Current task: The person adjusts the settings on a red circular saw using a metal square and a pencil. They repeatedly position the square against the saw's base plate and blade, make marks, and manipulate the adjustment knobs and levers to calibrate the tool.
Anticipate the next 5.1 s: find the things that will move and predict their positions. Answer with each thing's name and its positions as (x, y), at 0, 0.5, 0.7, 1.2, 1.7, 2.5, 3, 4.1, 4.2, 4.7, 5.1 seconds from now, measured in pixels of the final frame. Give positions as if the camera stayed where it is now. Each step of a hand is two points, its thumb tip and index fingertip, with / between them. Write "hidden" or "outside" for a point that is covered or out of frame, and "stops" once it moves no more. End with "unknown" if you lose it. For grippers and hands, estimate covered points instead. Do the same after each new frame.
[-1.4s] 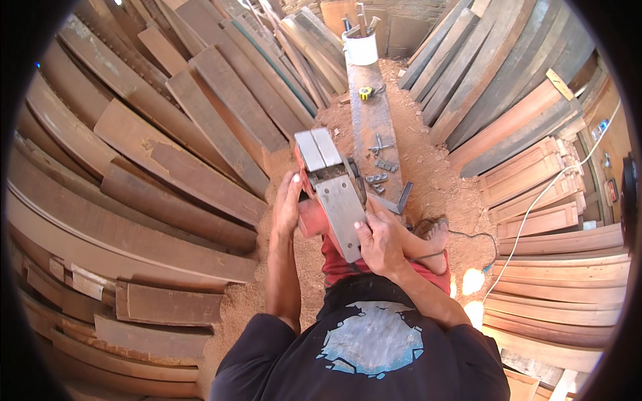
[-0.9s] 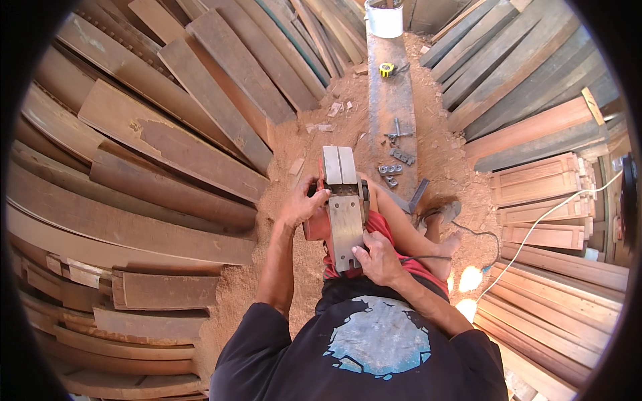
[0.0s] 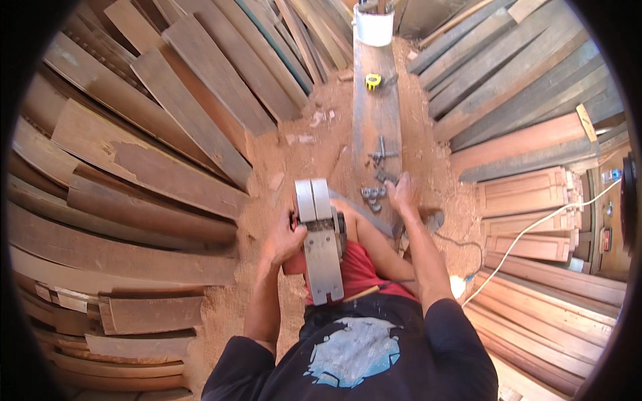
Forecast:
metal planer blade with holder: (387, 177) (387, 177) (385, 181) (397, 203) (385, 217) (337, 228) (340, 221) (324, 225) (323, 224) (318, 224) (316, 225)
left hand: (303, 227)/(298, 218) (305, 224)/(297, 219) (306, 223)/(298, 219) (300, 222)/(300, 211) (283, 211)/(290, 211) (325, 234)/(316, 230) (306, 220)/(302, 209) (290, 218)/(297, 199) (287, 212)/(296, 199) (301, 220)/(294, 199) (303, 225)/(294, 199)
right hand: (390, 183)/(402, 178) (390, 188)/(399, 181) (390, 189)/(393, 185) (398, 213)/(403, 217) (390, 228)/(392, 220) (345, 231)/(341, 221) (356, 227)/(355, 219) (343, 223)/(345, 220) (341, 222)/(343, 220) (335, 224)/(335, 223) (335, 227)/(337, 222)

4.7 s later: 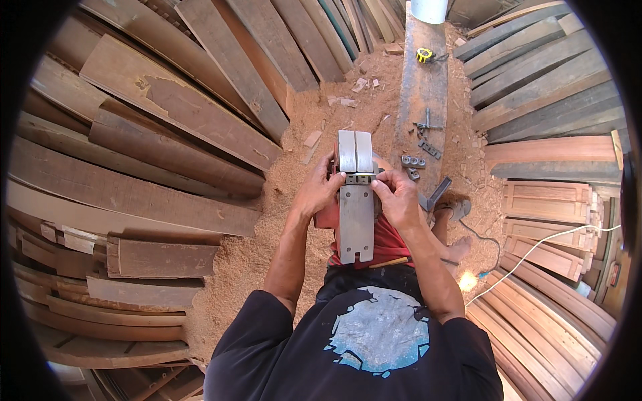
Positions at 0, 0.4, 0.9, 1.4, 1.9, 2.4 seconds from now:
right hand: (376, 183)/(376, 182) (376, 185)/(379, 180) (374, 186)/(377, 181) (369, 191)/(367, 181) (404, 175)/(406, 166) (409, 162)/(433, 162)

